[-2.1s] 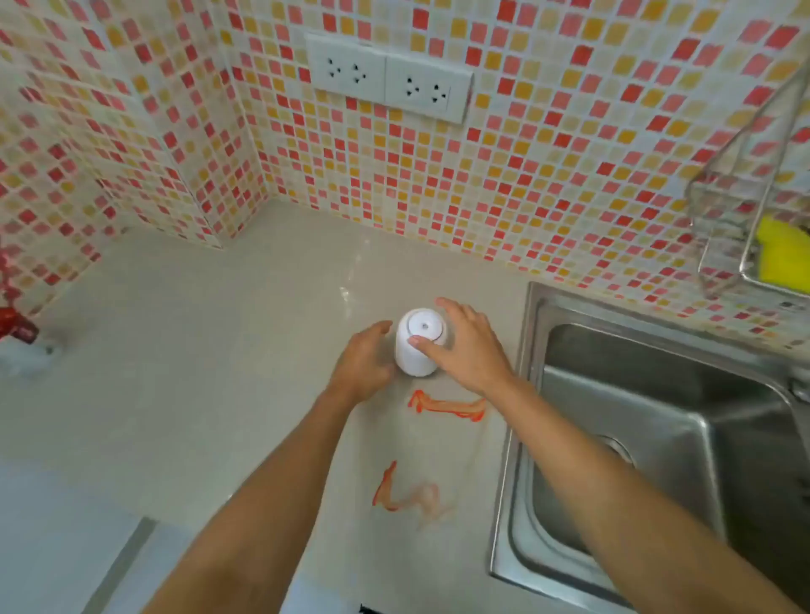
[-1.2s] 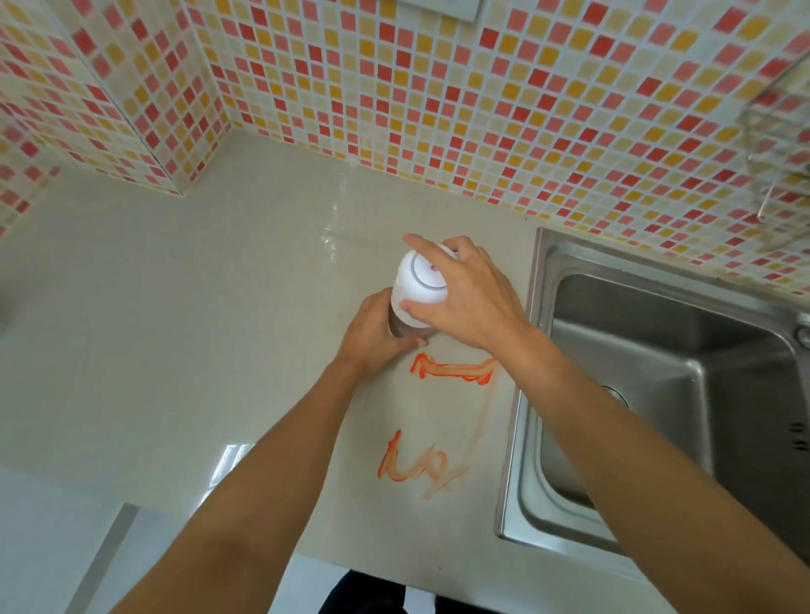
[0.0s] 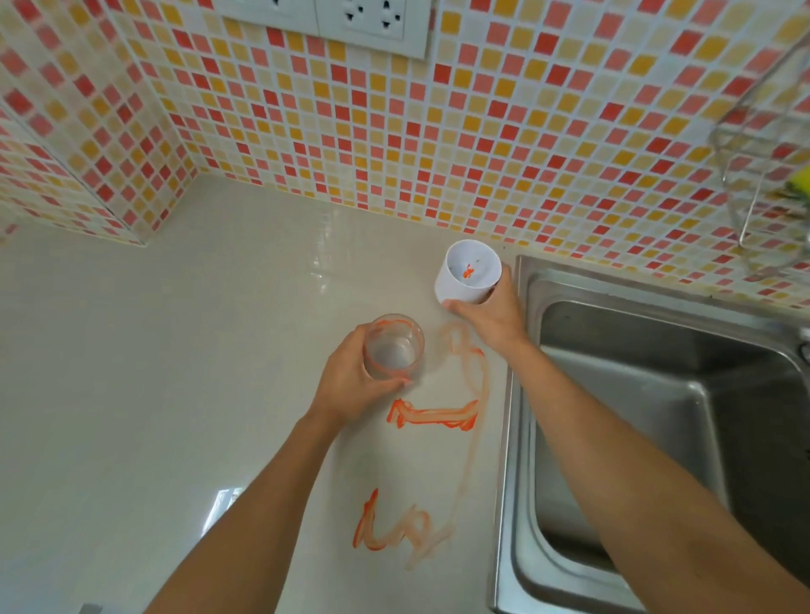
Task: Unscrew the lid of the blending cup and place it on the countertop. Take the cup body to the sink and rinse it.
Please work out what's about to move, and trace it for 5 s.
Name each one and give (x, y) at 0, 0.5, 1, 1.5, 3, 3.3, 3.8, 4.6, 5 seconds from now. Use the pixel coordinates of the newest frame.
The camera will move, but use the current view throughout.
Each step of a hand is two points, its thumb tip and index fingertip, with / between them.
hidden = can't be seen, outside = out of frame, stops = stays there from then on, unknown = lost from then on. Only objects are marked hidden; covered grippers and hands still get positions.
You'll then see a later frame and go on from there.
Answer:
clear plastic cup body: (394, 348) (400, 339) (575, 423) (649, 510) (623, 464) (719, 428) outside outside outside
left hand: (410, 383)/(389, 330) (421, 374)/(392, 321) (592, 464)/(578, 394) (659, 556)/(638, 481) (587, 497)/(636, 447) (693, 455)/(713, 402) outside outside outside
right hand: (444, 304)/(482, 262) (501, 327)/(558, 283) (684, 538)/(700, 482) outside/(735, 589) (773, 593)/(746, 596) outside outside outside outside

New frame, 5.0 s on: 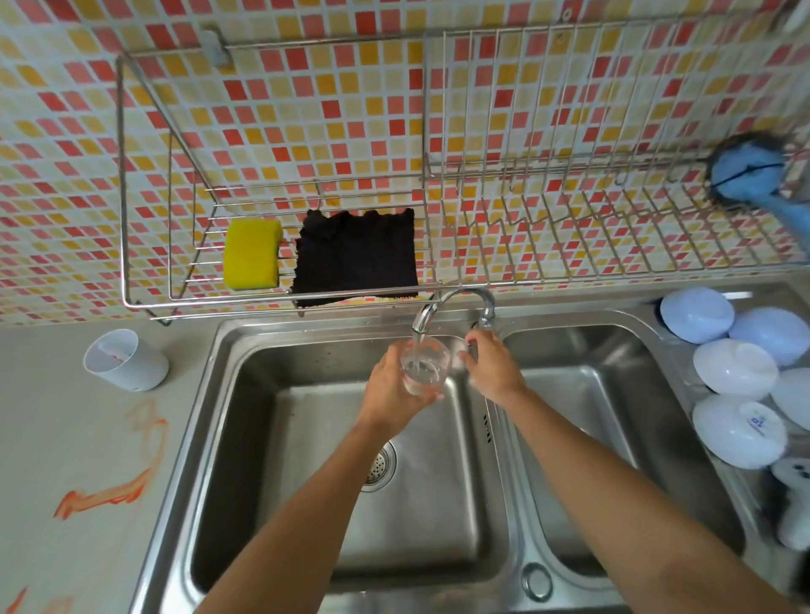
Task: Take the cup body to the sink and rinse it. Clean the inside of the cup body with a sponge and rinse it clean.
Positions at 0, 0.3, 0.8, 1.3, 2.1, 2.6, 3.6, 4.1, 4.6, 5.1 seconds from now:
clear plastic cup body: (424, 366) (422, 369) (433, 357) (422, 356) (389, 403) (376, 443) (350, 462) (249, 466) (138, 388) (152, 378)
yellow sponge: (252, 253) (252, 253) (252, 253) (252, 253) (252, 253) (252, 253) (252, 253) (252, 253) (242, 250) (264, 233)
left hand: (444, 396)/(413, 346) (442, 400)/(413, 349) (457, 380)/(421, 337) (447, 378)/(411, 335) (411, 425)/(373, 393) (385, 470)/(373, 423) (360, 483)/(341, 438) (277, 491)/(233, 440) (171, 420)/(102, 354) (179, 415)/(121, 335)
right hand: (460, 351)/(467, 344) (469, 343)/(476, 341) (477, 404)/(493, 382) (501, 449)/(499, 413) (504, 449)/(496, 417) (476, 449)/(481, 408) (471, 444)/(478, 410) (321, 441)/(321, 399) (202, 251)/(197, 203) (234, 252)/(248, 223)

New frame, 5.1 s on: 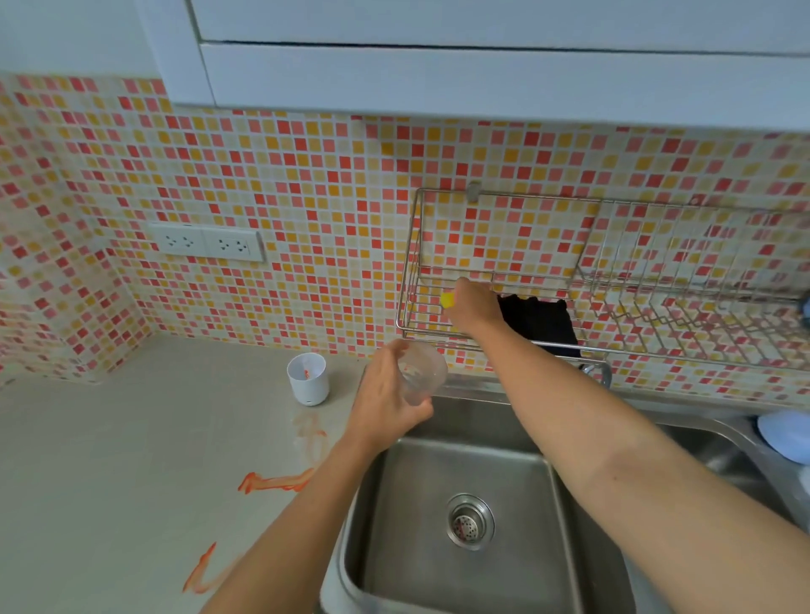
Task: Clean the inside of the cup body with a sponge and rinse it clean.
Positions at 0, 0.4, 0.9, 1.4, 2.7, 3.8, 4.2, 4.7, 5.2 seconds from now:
clear plastic cup body: (420, 372) (446, 392) (485, 398) (484, 408) (480, 397) (479, 390) (484, 393) (482, 401) (479, 407)
yellow sponge: (451, 300) (490, 373) (494, 422) (499, 424) (480, 415) (477, 410) (477, 409) (479, 415) (486, 413)
left hand: (432, 401)/(408, 341) (459, 421)/(434, 365) (493, 422)/(484, 367) (485, 433)/(486, 381) (480, 421)/(480, 370) (491, 414)/(474, 363) (479, 406)/(486, 365) (478, 423)/(489, 378) (469, 432)/(489, 388)
right hand: (447, 307)/(458, 291) (487, 378)/(477, 344) (499, 418)/(484, 407) (510, 429)/(493, 422) (500, 416)/(482, 407) (484, 418)/(484, 405) (499, 419)/(479, 405) (500, 425)/(487, 421) (508, 419)/(500, 421)

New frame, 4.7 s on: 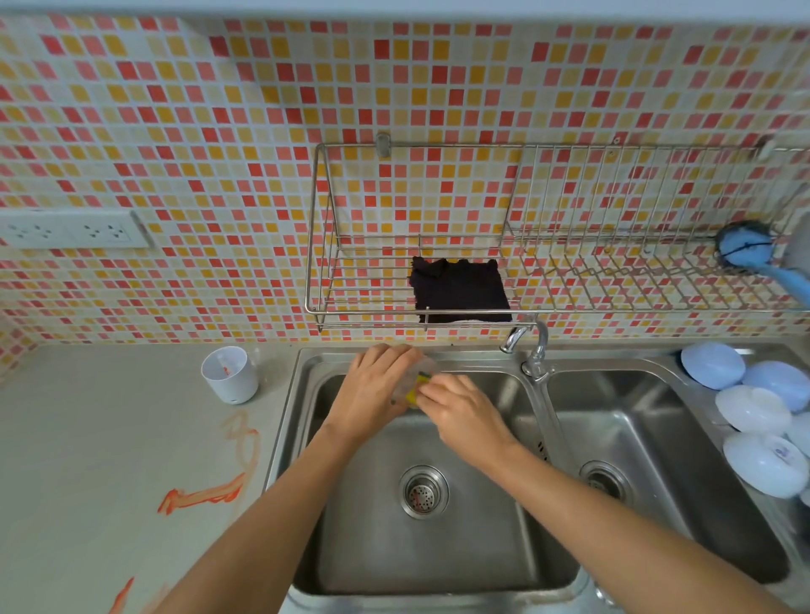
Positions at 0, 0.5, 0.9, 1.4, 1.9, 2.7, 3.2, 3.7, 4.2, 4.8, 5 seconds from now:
clear plastic cup body: (414, 380) (410, 387) (415, 376) (400, 366) (405, 374) (404, 377) (410, 392) (405, 373) (399, 377) (393, 373) (376, 381)
yellow sponge: (415, 392) (423, 389) (415, 399) (407, 385) (419, 382) (405, 396) (412, 414) (417, 391) (408, 388) (409, 388) (435, 399)
left hand: (412, 404)/(419, 355) (402, 415)/(420, 366) (412, 407)/(421, 350) (412, 392)/(393, 335) (408, 405)/(406, 345) (416, 403)/(406, 348) (414, 417)/(420, 358) (413, 401)/(412, 341) (408, 403)/(408, 347) (401, 398)/(395, 339) (384, 410)/(371, 349)
right hand: (432, 404)/(421, 401) (441, 396)/(435, 398) (430, 411)/(422, 400) (424, 386)/(414, 382) (443, 381)/(425, 374) (421, 400)/(414, 398) (437, 421)/(428, 425) (427, 383)/(429, 389) (419, 387)/(414, 389) (426, 398)/(408, 390) (433, 397)/(429, 384)

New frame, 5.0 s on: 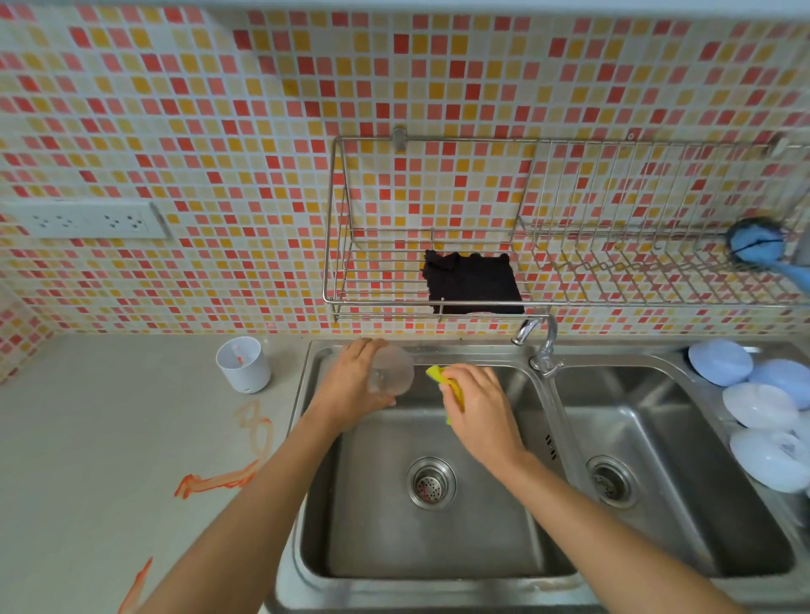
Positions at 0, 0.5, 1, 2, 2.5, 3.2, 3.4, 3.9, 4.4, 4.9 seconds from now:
clear plastic cup body: (390, 371) (370, 378) (358, 370) (505, 368) (524, 367) (519, 369) (505, 364) (517, 363) (510, 376) (517, 377)
yellow sponge: (448, 389) (415, 287) (375, 262) (390, 275) stops
left hand: (398, 399)/(385, 339) (383, 408)/(365, 350) (372, 398)/(354, 341) (522, 397)/(496, 346) (548, 394)/(512, 354) (542, 392)/(511, 348) (517, 386)/(500, 336) (538, 385)/(510, 346) (531, 400)/(504, 358) (539, 400)/(511, 357)
right hand: (446, 386)/(442, 374) (414, 279)/(419, 269) (380, 265)/(381, 266) (557, 366)/(549, 359) (528, 375)/(519, 376) (524, 377)/(519, 379) (527, 375)/(521, 375) (528, 376)/(521, 375) (541, 367)/(534, 369) (551, 412)/(555, 394)

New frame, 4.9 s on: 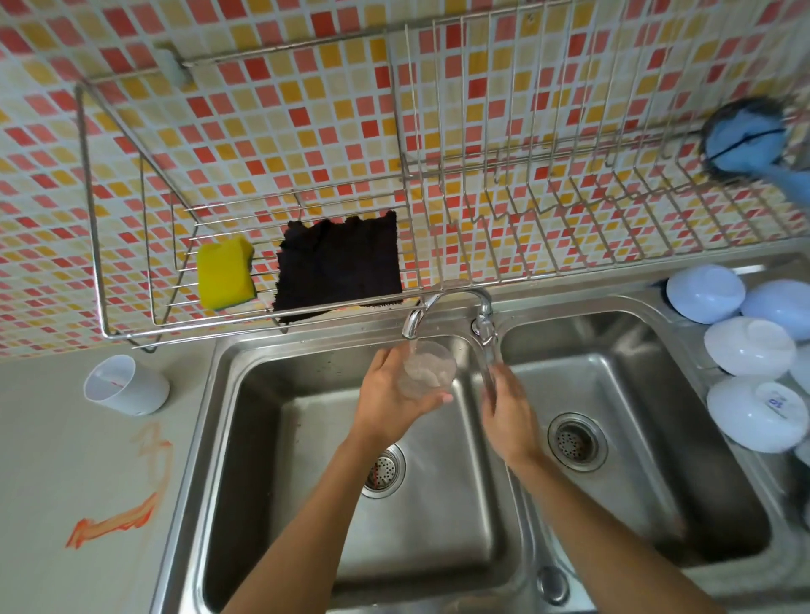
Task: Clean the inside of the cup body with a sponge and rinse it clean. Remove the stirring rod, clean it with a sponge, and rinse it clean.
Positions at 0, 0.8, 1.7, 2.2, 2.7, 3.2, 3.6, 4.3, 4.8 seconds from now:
clear plastic cup body: (425, 371) (411, 402) (345, 418) (315, 429) (259, 460) (104, 480) outside (36, 429) (20, 425)
left hand: (450, 398)/(419, 345) (425, 431)/(403, 374) (354, 445)/(383, 415) (329, 456)/(359, 432) (269, 488)/(309, 468) (130, 499)/(89, 446) (16, 446)/outside (55, 444)/(23, 415) (91, 365)/(110, 356)
right hand: (488, 391)/(495, 367) (506, 456)/(484, 422) (482, 458)/(484, 426) (484, 457)/(485, 425) (434, 491)/(446, 443) (258, 485)/(284, 450) (126, 421)/(158, 378) (92, 418)/(116, 363) (94, 410)/(119, 362)

